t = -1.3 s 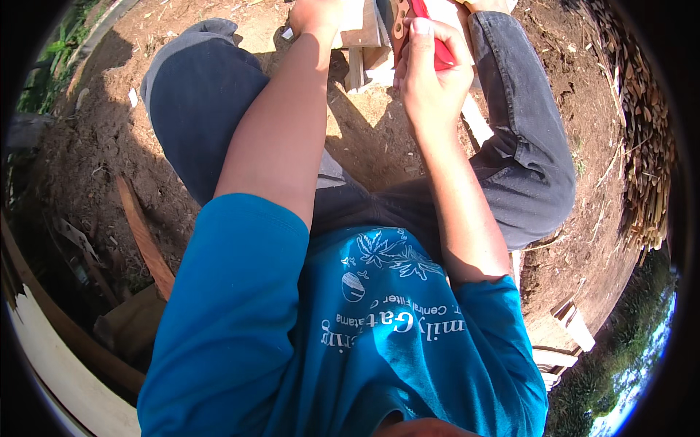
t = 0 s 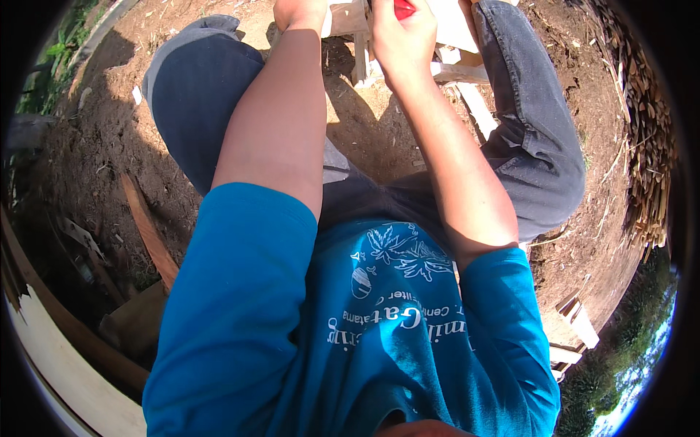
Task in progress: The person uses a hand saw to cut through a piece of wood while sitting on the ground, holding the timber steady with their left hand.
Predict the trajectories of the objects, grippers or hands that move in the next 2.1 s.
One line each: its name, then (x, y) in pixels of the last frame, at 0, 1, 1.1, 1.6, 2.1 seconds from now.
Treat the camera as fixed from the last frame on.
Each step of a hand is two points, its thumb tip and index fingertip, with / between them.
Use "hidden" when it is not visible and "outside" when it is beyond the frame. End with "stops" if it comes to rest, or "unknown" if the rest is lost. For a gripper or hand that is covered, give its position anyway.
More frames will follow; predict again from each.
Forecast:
hand saw with red handle: (400, 5) (529, 117) (531, 118) (560, 214) (640, 198)
small pale wooden stool: (359, 24) (359, 24) (359, 24) (430, 37) (463, 34)
right hand: outside (569, 218)/(554, 201) (572, 226)/(557, 208) (558, 338)/(551, 316) (622, 326)/(639, 275)

